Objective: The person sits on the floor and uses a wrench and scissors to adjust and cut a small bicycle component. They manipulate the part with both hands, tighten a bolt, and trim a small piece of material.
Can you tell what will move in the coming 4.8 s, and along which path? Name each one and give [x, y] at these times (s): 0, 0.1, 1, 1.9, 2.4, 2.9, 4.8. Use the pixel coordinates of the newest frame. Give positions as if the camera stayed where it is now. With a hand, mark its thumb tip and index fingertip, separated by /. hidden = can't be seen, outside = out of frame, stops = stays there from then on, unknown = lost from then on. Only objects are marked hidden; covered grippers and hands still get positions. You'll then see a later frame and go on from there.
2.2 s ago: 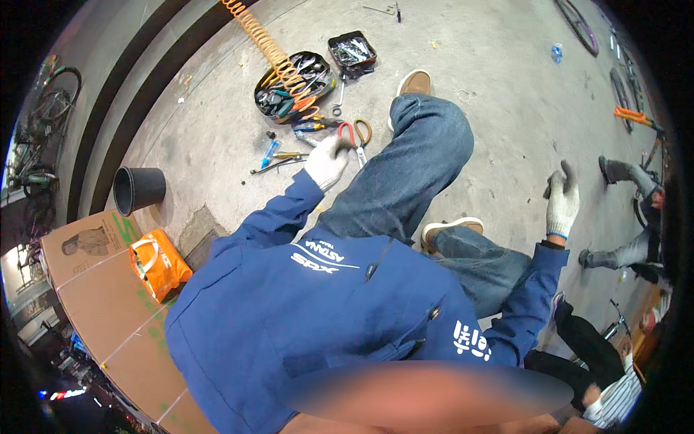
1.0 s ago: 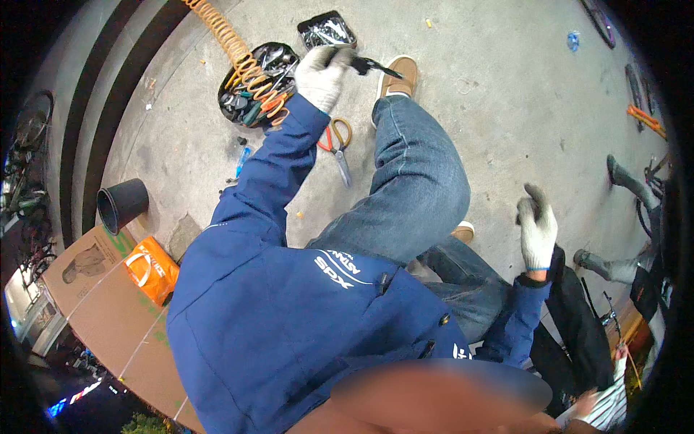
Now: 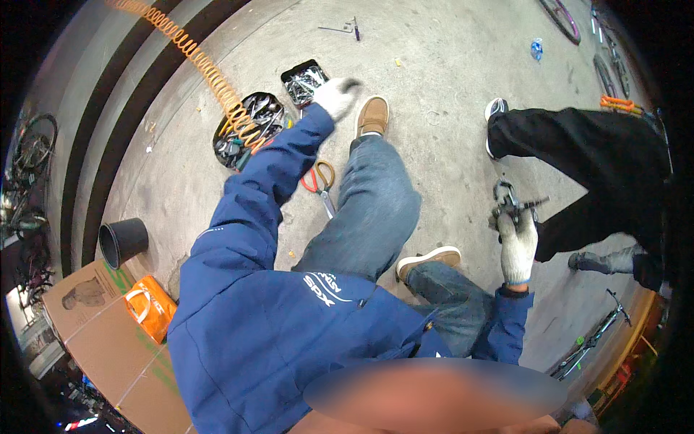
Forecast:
black bicycle brake lever: [510, 206] [511, 215] [516, 233] [518, 230] [502, 220] [499, 234] [492, 225]
small silver open-end wrench: hidden hidden hidden [543, 176] [539, 209] [545, 260] [507, 275]
left hand: [359, 88]/[358, 86] [326, 90]/[323, 88] [300, 79]/[300, 78] [517, 216]/[529, 189] [517, 227]/[518, 218] [513, 248]/[508, 244] [507, 240]/[505, 229]
right hand: [504, 213]/[504, 203] [506, 225]/[507, 215] [507, 234]/[510, 232] [503, 240]/[509, 223] [530, 238]/[533, 224] [552, 261]/[548, 246] [508, 288]/[508, 271]

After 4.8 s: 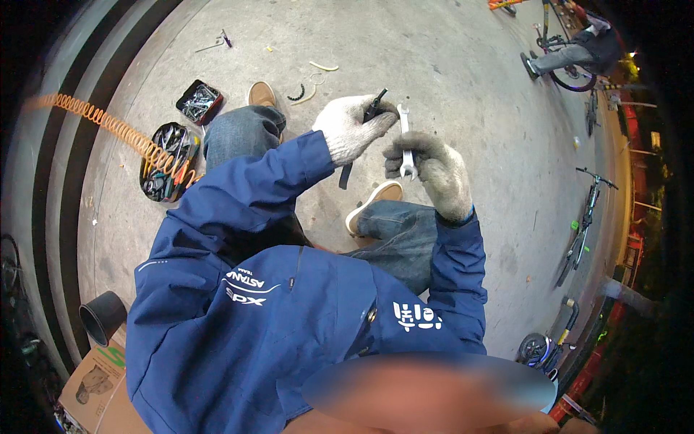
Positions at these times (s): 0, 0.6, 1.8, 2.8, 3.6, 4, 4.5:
black bicycle brake lever: [370, 113] [367, 118] [370, 114] [368, 119] [366, 130] [361, 136] [368, 164]
small silver open-end wrench: [407, 142] [394, 126] [384, 125] [388, 121] [383, 127] [380, 135] [389, 155]
left hand: [394, 117]/[392, 114] [382, 124]/[387, 112] [369, 123]/[376, 115] [371, 125]/[370, 102] [378, 142]/[372, 128] [375, 149]/[366, 139] [383, 184]/[376, 182]
right hand: [416, 153]/[405, 138] [412, 138]/[400, 130] [391, 140]/[379, 139] [386, 129]/[381, 115] [384, 135]/[388, 129] [377, 146]/[384, 139] [392, 161]/[386, 144]

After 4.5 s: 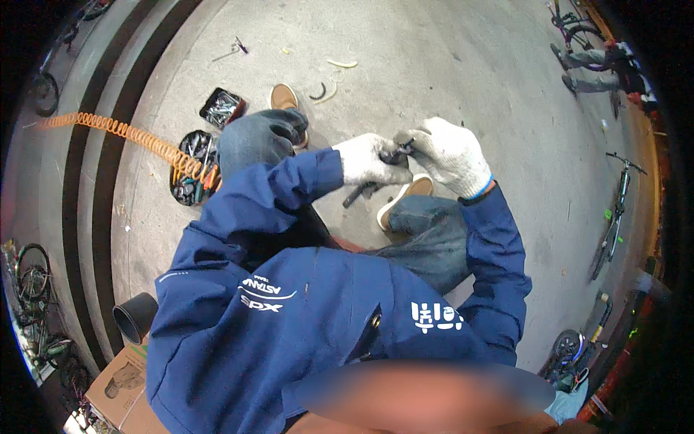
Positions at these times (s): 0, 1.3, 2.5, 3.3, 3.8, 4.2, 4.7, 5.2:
black bicycle brake lever: [390, 158] [379, 147] [393, 88] [396, 99] [396, 106] stops
small silver open-end wrench: [410, 149] hidden [439, 76] [424, 88] [415, 95] [425, 92] [428, 87] [423, 86]
left hand: [407, 179]/[400, 176] [408, 161]/[395, 156] [418, 109]/[413, 108] [419, 113]/[412, 103] [411, 121]/[409, 111] [414, 122]/[416, 105] stops
right hand: [414, 154]/[406, 137] [405, 99]/[409, 90] [458, 73]/[453, 62] [413, 79]/[424, 88] [415, 105]/[421, 93] [415, 103]/[422, 87] stops

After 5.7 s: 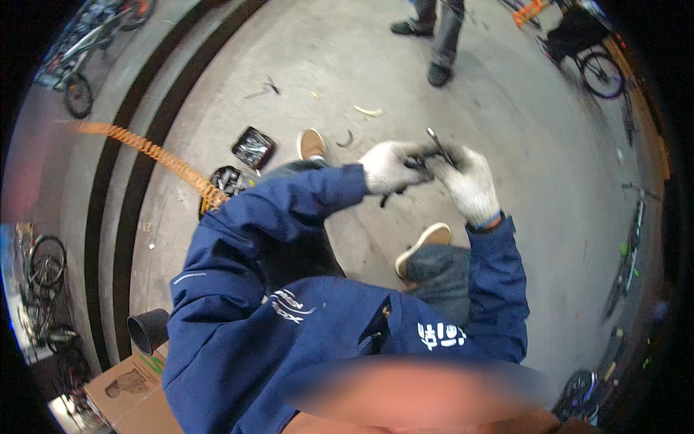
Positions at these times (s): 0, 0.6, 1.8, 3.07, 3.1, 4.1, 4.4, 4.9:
small silver open-end wrench: [439, 146] [445, 147] [452, 146] [452, 148] [452, 148] [447, 158] [445, 157] [455, 150]
left hand: [430, 178]/[434, 153] [431, 181]/[431, 160] [436, 178]/[432, 168] [436, 180]/[430, 167] [435, 180]/[429, 168] [438, 181]/[434, 173] stops

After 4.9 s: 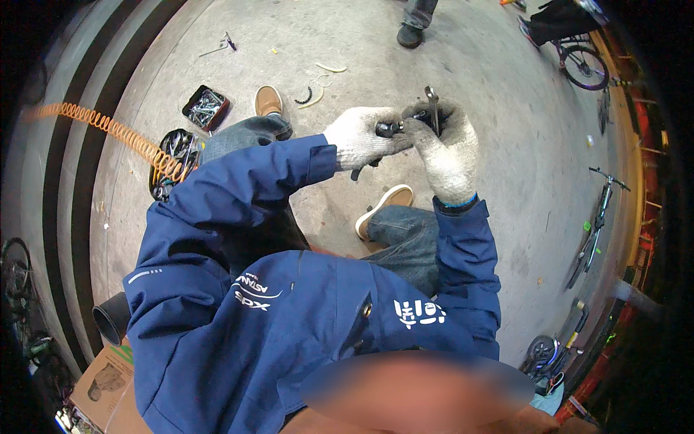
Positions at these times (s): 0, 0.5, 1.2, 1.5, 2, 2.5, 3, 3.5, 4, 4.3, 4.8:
black bicycle brake lever: [385, 129] [384, 129] [383, 127] [382, 125] [382, 123] [376, 96] [236, 35] [198, 108] [223, 120] stops
small silver open-end wrench: [434, 111] [439, 102] [440, 105] [432, 115] [439, 102] [456, 96] [459, 93] [442, 97] [436, 102] stops
small black hose fitting with brass tip: [418, 116] [418, 112] [418, 113] [417, 112] [416, 111] [430, 104] [434, 101] [421, 111] [420, 118] stops
left hand: [411, 144]/[408, 132] [410, 145]/[403, 137] [408, 143]/[404, 129] [404, 137]/[399, 121] [409, 138]/[399, 127] [389, 94]/[389, 87] [241, 19]/[244, 17] [209, 103]/[200, 107] [220, 123]/[213, 133] stops
right hand: [409, 122]/[415, 109] [417, 116]/[416, 101] [417, 112]/[420, 103] [409, 121]/[417, 103] [414, 114]/[416, 104] [433, 106]/[432, 99] [438, 104]/[437, 95] [425, 110]/[422, 105] [421, 114]/[423, 106] stops

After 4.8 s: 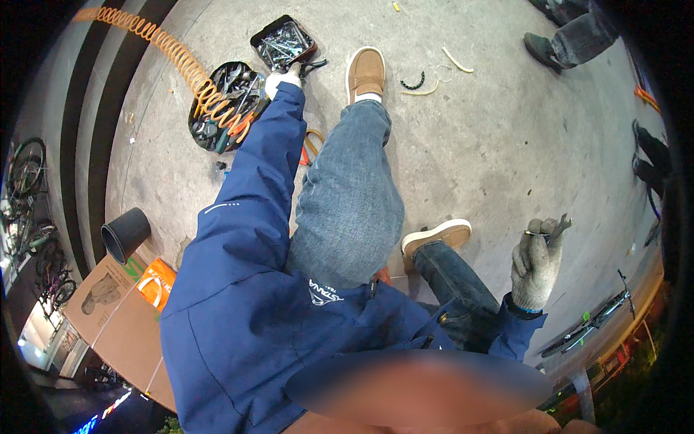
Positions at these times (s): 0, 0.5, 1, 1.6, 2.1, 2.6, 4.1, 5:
small silver open-end wrench: [558, 230] [561, 231] [577, 266] [578, 320] [572, 305] [572, 311] [568, 316] [574, 312]
small black hose fitting with brass tip: [532, 233] [537, 235] [552, 258] [560, 304] [560, 295] [556, 287] [555, 285] [559, 297]
left hand: [299, 65]/[289, 71] [275, 79]/[273, 84] [333, 39]/[345, 34] [534, 311]/[544, 282] [527, 318]/[533, 289] [530, 314]/[533, 288] [525, 308]/[529, 286] [525, 312]/[527, 289]
right hand: [536, 236]/[543, 220] [541, 237]/[546, 222] [557, 266]/[563, 251] [555, 321]/[568, 309] [554, 311]/[561, 289] [548, 303]/[557, 284] [541, 297]/[559, 288] [558, 313]/[560, 285]

